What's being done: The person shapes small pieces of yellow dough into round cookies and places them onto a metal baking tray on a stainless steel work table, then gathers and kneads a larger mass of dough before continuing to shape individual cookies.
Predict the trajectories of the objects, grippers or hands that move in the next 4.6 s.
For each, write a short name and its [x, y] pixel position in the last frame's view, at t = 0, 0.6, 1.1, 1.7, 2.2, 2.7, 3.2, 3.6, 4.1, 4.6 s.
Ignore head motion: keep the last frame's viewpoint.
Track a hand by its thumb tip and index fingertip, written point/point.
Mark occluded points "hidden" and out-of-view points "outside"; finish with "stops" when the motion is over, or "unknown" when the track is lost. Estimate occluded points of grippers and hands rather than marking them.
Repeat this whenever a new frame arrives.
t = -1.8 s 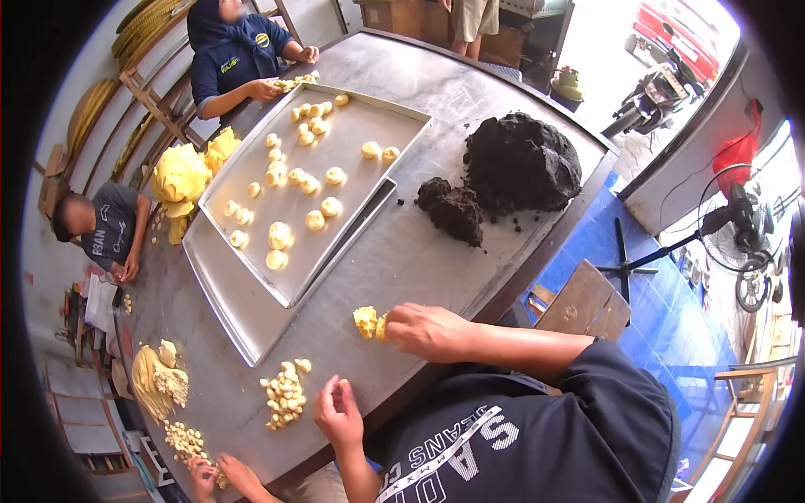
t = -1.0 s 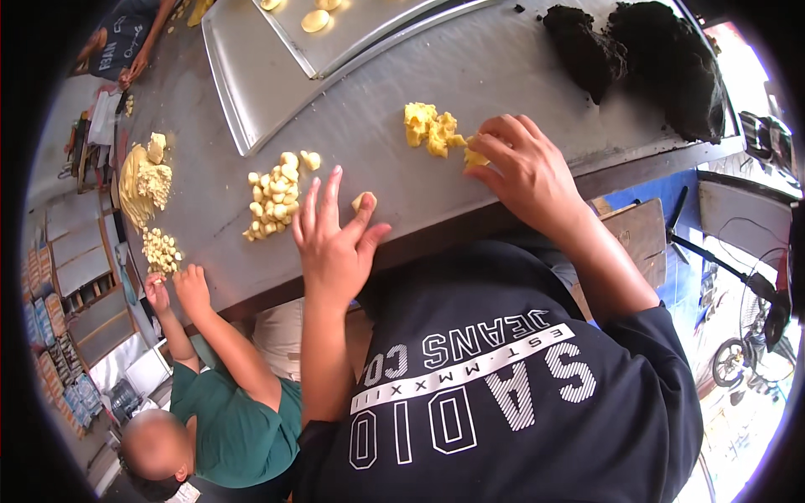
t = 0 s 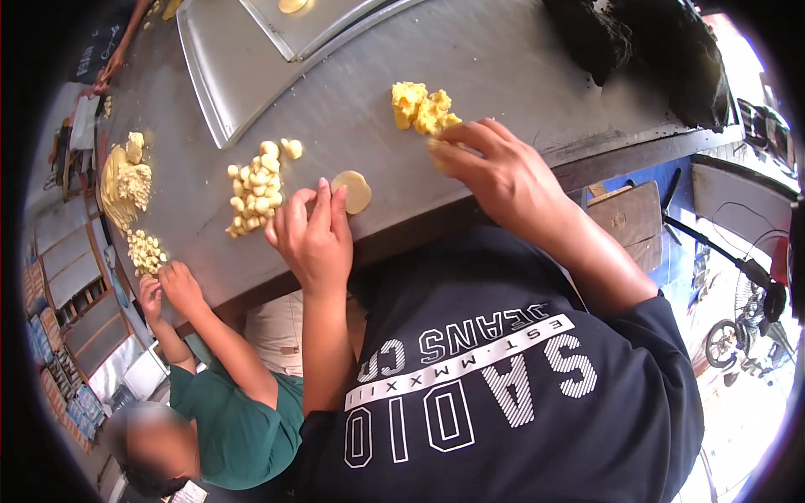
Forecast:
pale dough piece: [352, 192] [368, 165] [368, 188] [369, 189] [369, 188] [383, 200] [386, 209] [374, 208] [359, 207] [344, 206]
small lump of yellow dough: [424, 109] [424, 109] [424, 109] [428, 108] [422, 108] [422, 108] [422, 108] [422, 108] [406, 100] [414, 109]
left hand: [335, 190]/[326, 186] [339, 177]/[332, 144] [401, 186]/[373, 174] [403, 203]/[381, 181] [347, 177]/[372, 175] [427, 205]/[394, 188] [443, 228]/[396, 204] [446, 235]/[405, 217] [376, 189]/[376, 205] [321, 184]/[350, 206]
right hand: [457, 172]/[442, 155] [388, 188]/[379, 175] [402, 221]/[389, 212] [471, 134]/[463, 117] [459, 157]/[454, 152] [458, 170]/[444, 158] [413, 211]/[405, 198] [402, 221]/[395, 179] [425, 143]/[413, 126] [423, 147]/[408, 125]

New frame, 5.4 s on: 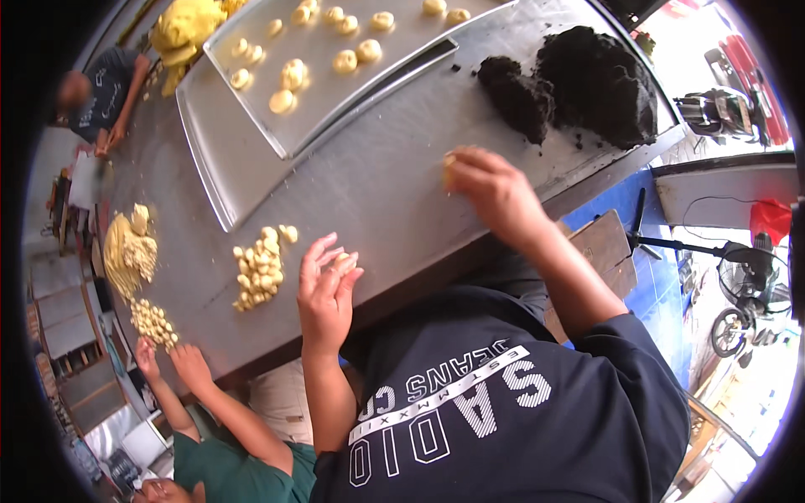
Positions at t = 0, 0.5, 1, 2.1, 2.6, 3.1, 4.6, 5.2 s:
pale dough piece: [288, 233] [288, 233] [288, 233] [288, 233] [289, 232] [323, 253] [343, 265] [345, 266]
small lump of yellow dough: [450, 170] [388, 193] [395, 179] [397, 176] [397, 176] [391, 177] stops
left hand: [353, 266]/[349, 252] [354, 271]/[339, 234] [345, 268]/[336, 245] [340, 234]/[333, 239] [288, 235]/[276, 230] [320, 260]/[317, 248] [313, 186]/[324, 187] [334, 265]/[331, 258]
right hand: [461, 189]/[449, 175] [411, 237]/[390, 225] [408, 209]/[403, 203] [409, 232]/[396, 229] [389, 266]/[380, 259] [420, 188]/[411, 187] [405, 220]/[404, 208] [405, 231]/[407, 222]

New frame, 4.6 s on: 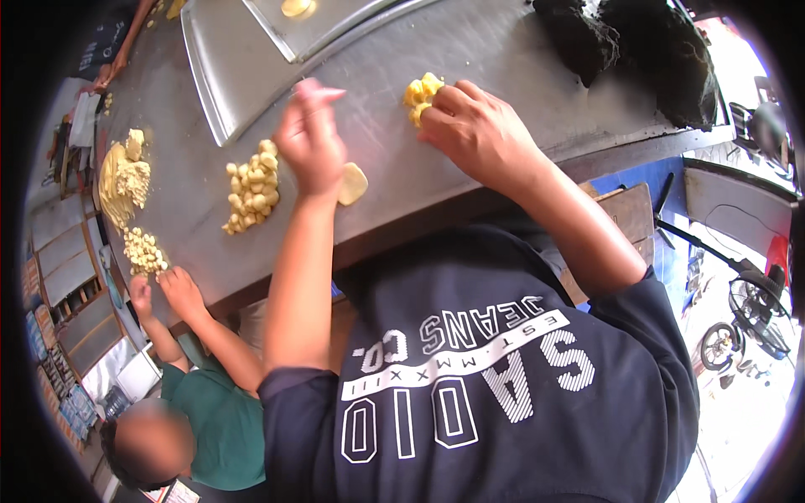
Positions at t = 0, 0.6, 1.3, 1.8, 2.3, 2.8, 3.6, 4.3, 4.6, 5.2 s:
pale dough piece: [351, 184] [353, 185] [370, 187] [379, 212] [364, 180] [357, 175] [378, 207] [344, 204] [331, 204] [364, 186]
small lump of yellow dough: [423, 96] [422, 96] [423, 94] [423, 94] [423, 94] [422, 91] [421, 90] [412, 87] [419, 55] [448, 125]
left hand: [326, 91]/[340, 94] [341, 184]/[339, 175] [380, 184]/[378, 170] [432, 236]/[390, 198] [371, 191]/[374, 169] [379, 177]/[368, 155] [427, 201]/[388, 193] [284, 201]/[308, 217] [344, 200]/[339, 188] [367, 194]/[362, 148]
right hand: [430, 141]/[431, 128] [429, 153]/[432, 143] [394, 192]/[380, 182] [386, 199]/[364, 162] [448, 145]/[438, 137] [439, 121]/[432, 111] [400, 179]/[387, 130] [440, 103]/[422, 100] [445, 57]/[418, 56] [461, 139]/[442, 118]

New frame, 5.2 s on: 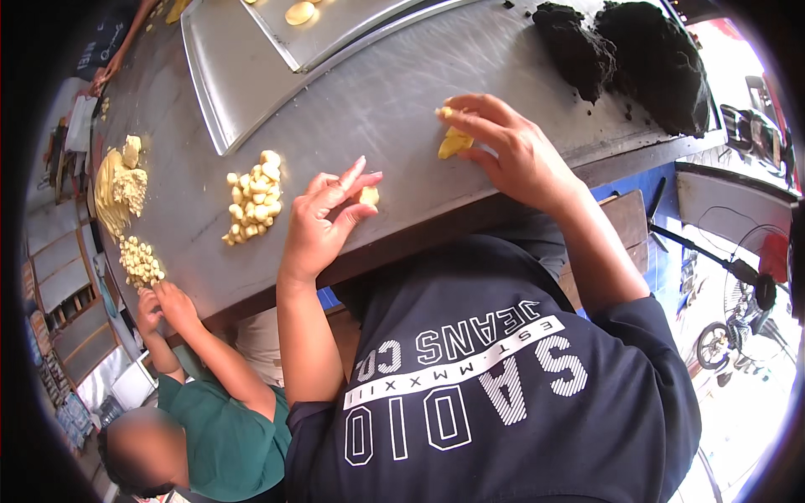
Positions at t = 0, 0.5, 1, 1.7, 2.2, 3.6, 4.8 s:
pale dough piece: [369, 196] [365, 198] [362, 199] [348, 173] hidden hidden hidden
small lump of yellow dough: [454, 137] [419, 144] [440, 127] [442, 130] [446, 120] [463, 121] [463, 121]
empty metal baking tray: [235, 83] [235, 83] [235, 83] [235, 83] [235, 83] [235, 83] [213, 70]
left hand: [371, 205]/[367, 158] [371, 192]/[352, 162] [360, 194]/[350, 190] [360, 198]/[315, 155] [321, 235]/[317, 230] [266, 253]/[234, 243] [266, 255]/[246, 249]
right hand: [465, 150]/[447, 129] [440, 167]/[431, 165] [459, 147]/[447, 138] [452, 145]/[448, 139] [455, 141]/[448, 123] [341, 24]/outside [197, 81]/[212, 67]

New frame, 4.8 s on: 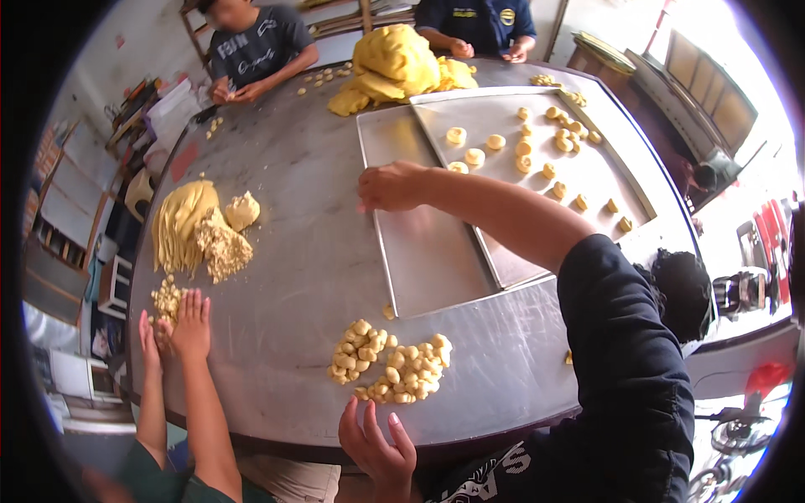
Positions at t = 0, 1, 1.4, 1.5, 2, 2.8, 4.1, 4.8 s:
metal baking tray with cookies: [538, 170] [568, 177] [572, 173] [563, 176] [562, 196] [599, 183] [582, 165] [582, 165]
empty metal baking tray: [421, 233] [565, 270] stops
left hand: [392, 419]/[371, 406] [420, 400]/[412, 389] [509, 243]/[489, 243] [508, 247]/[492, 249] [418, 263]/[396, 262] [494, 264]/[493, 279] [330, 303]/[324, 281] [339, 302]/[328, 277]
right hand: [358, 210]/[369, 203] [482, 211]/[493, 198] [621, 209]/[631, 198] [627, 208]/[639, 201] [619, 205]/[620, 194] [631, 177]/[633, 176] [389, 67]/[395, 33] [385, 127]/[384, 84]

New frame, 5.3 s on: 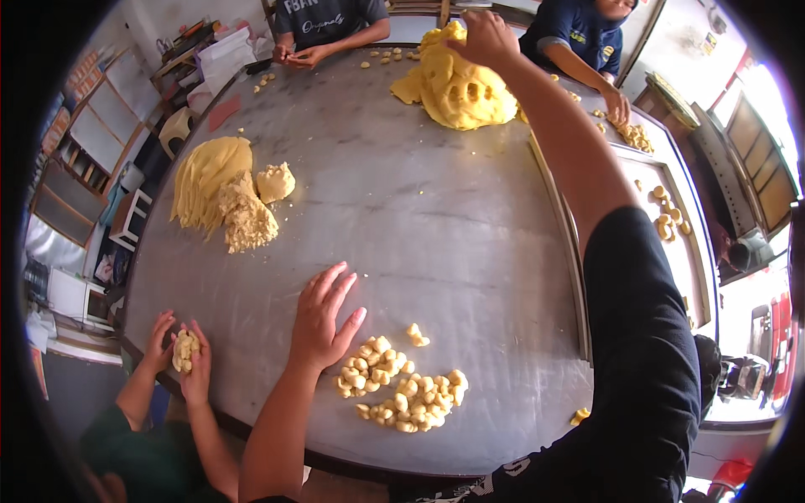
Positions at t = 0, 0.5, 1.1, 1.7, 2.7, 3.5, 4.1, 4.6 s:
large mass of yellow dough: [465, 82] [467, 88] [469, 101] [493, 132] [494, 171] [504, 232] [527, 279] [563, 413]
left hand: [360, 312]/[351, 278] [361, 307]/[352, 272] [364, 306]/[362, 270] [481, 356]/[498, 327] [457, 118]/[428, 113] [388, 159]/[418, 161] [433, 190]/[452, 191] [478, 313]/[485, 305]
right hand: [440, 48]/[462, 20] [440, 100]/[456, 61] [450, 62]/[467, 43] [468, 122]/[484, 105] [476, 102]/[485, 121] [514, 173]/[515, 169] [528, 215]/[535, 208] [558, 345]/[560, 317]

